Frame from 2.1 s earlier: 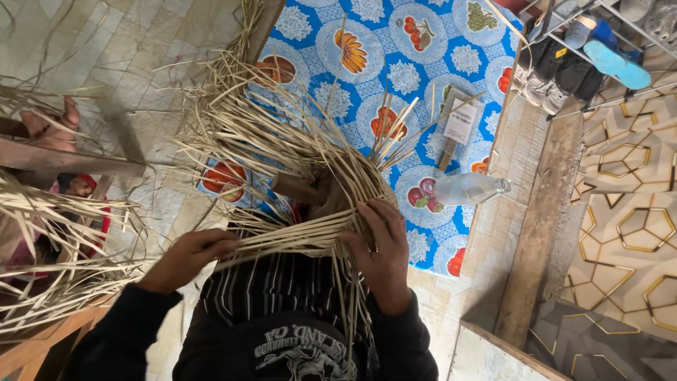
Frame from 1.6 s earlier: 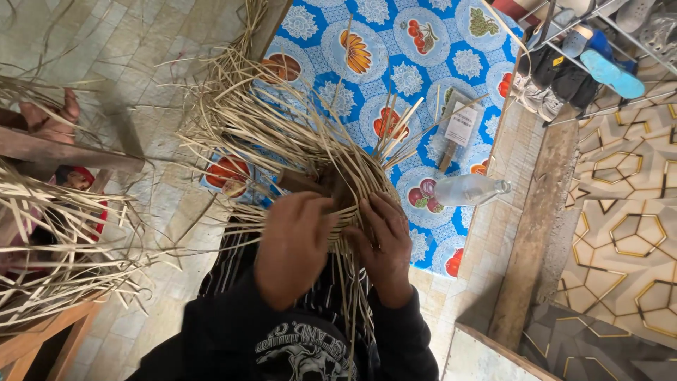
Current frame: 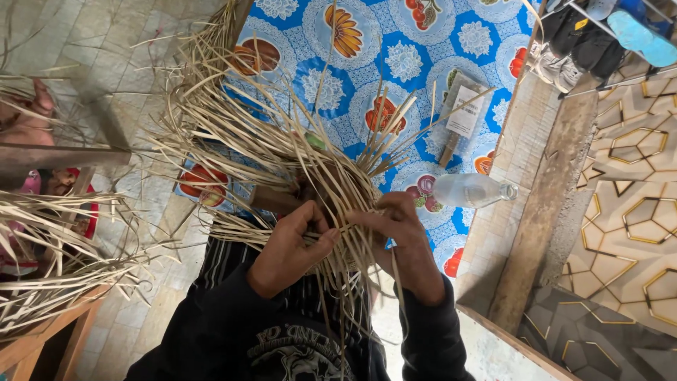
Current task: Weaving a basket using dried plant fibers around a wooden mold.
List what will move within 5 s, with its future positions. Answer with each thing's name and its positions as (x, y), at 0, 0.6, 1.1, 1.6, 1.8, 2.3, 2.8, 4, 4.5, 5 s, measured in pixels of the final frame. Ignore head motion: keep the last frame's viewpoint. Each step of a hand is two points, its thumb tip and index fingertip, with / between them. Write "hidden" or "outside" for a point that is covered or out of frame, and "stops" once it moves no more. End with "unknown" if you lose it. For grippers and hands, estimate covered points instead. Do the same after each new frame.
right hand: (362, 232)/(347, 213) (421, 141)/(464, 110) (375, 208)/(390, 184) (387, 199)/(371, 187) (383, 211)/(372, 211) (384, 208)/(375, 204) (379, 215)/(372, 197) (377, 188)/(370, 177) (365, 186)/(370, 174) (360, 189)/(364, 168)

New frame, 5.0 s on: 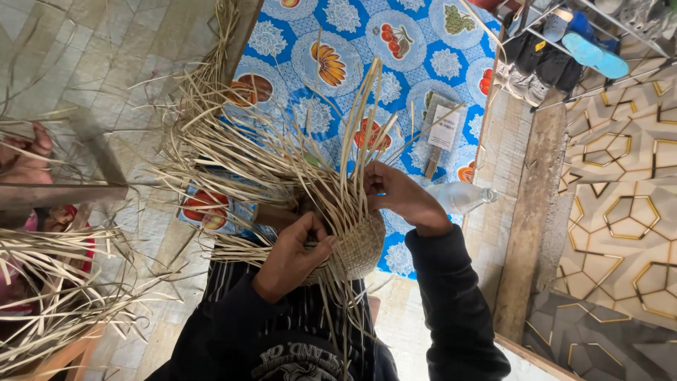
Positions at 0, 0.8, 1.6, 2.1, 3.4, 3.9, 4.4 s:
right hand: (356, 202)/(357, 184) (345, 200)/(338, 177) (319, 185)/(315, 158) (353, 250)/(318, 243) (377, 242)/(378, 228) (415, 243)/(431, 216) (376, 220)/(355, 192)

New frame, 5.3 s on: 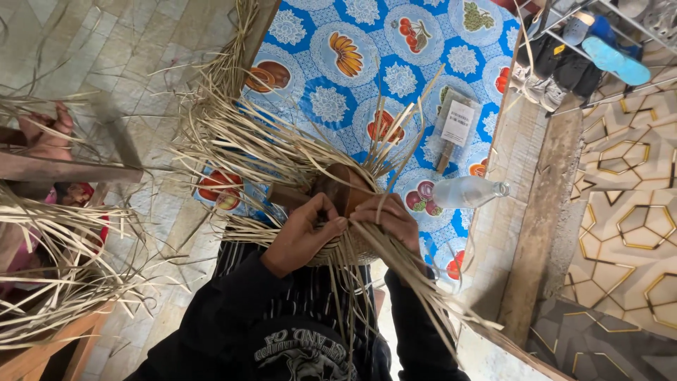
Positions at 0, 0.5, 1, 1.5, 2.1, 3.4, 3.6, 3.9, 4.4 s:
left hand: (340, 213)/(335, 218) (341, 215)/(336, 222) (346, 216)/(337, 221) (349, 210)/(337, 224) (347, 211)/(337, 218) (359, 213)/(360, 207) (358, 211)/(362, 205) (358, 208)/(356, 206) (365, 207)/(357, 208)
right hand: (364, 234)/(349, 214) (362, 249)/(351, 232) (361, 223)/(351, 211) (367, 246)/(360, 229) (382, 239)/(369, 220) (378, 222)/(372, 213) (374, 211)/(371, 204) (395, 232)/(374, 217) (431, 219)/(426, 217)

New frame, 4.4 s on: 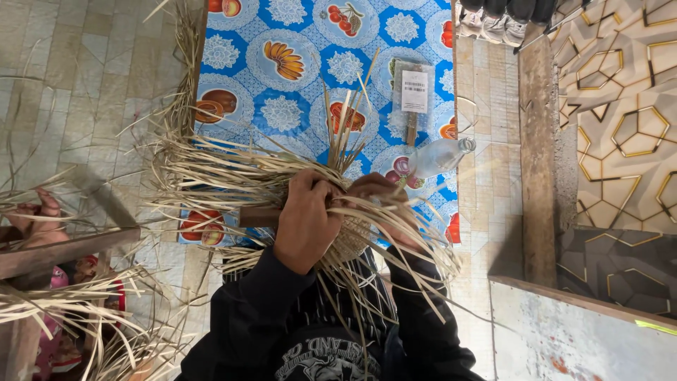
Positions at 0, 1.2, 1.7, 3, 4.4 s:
partly woven fiber basket on wooden mold: (333, 217) (340, 210) (337, 215) (338, 221) (332, 199)
left hand: (338, 200)/(331, 203) (347, 196)/(339, 193) (343, 194)/(340, 187) (313, 141)/(302, 148) (360, 219)/(353, 191)
right hand: (398, 193)/(394, 192) (369, 185)/(358, 173) (349, 247)/(355, 207) (363, 263)/(360, 247) (354, 182)/(352, 179)

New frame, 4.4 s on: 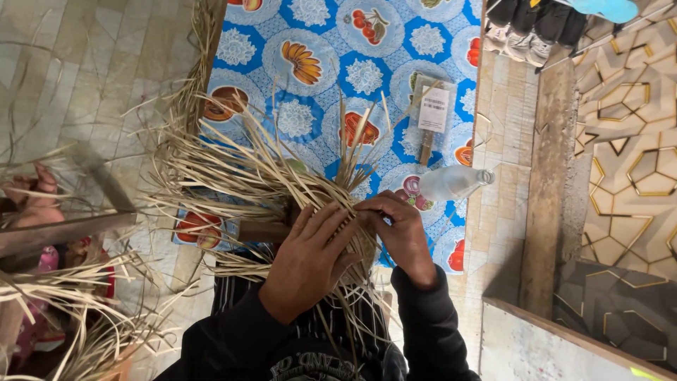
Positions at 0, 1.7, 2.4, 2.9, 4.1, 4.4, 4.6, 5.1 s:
partly woven fiber basket on wooden mold: (334, 228) (326, 228) (326, 224) (316, 240) (331, 233) (334, 232) (336, 233) (325, 236)
left hand: (362, 254)/(357, 223) (312, 273)/(300, 263) (1, 375)/(10, 379) (298, 262)/(289, 257) (323, 246)/(316, 259) (322, 251)/(319, 259) (323, 248)/(315, 259) (316, 238)/(312, 256)

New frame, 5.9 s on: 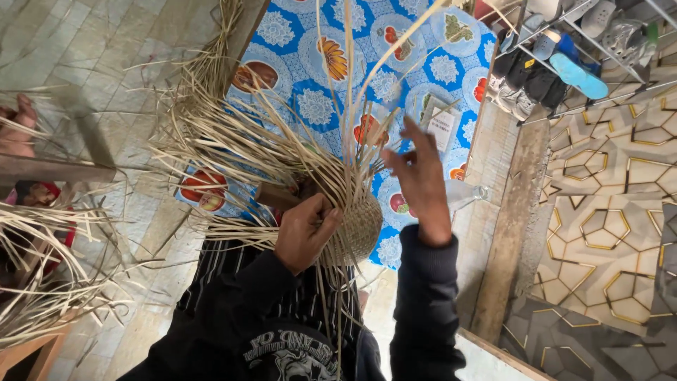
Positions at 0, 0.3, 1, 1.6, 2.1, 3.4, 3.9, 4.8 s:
partly woven fiber basket on wooden mold: (341, 217) (338, 218) (347, 220) (351, 212) (355, 198) (342, 209) (346, 206) (343, 216)
right hand: (387, 155)/(404, 121) (367, 201)/(379, 174) (377, 197)/(382, 180) (385, 161)/(360, 162) (401, 207)/(404, 205) (321, 168)/(341, 173) (381, 179)/(357, 144) (352, 230)/(349, 224)

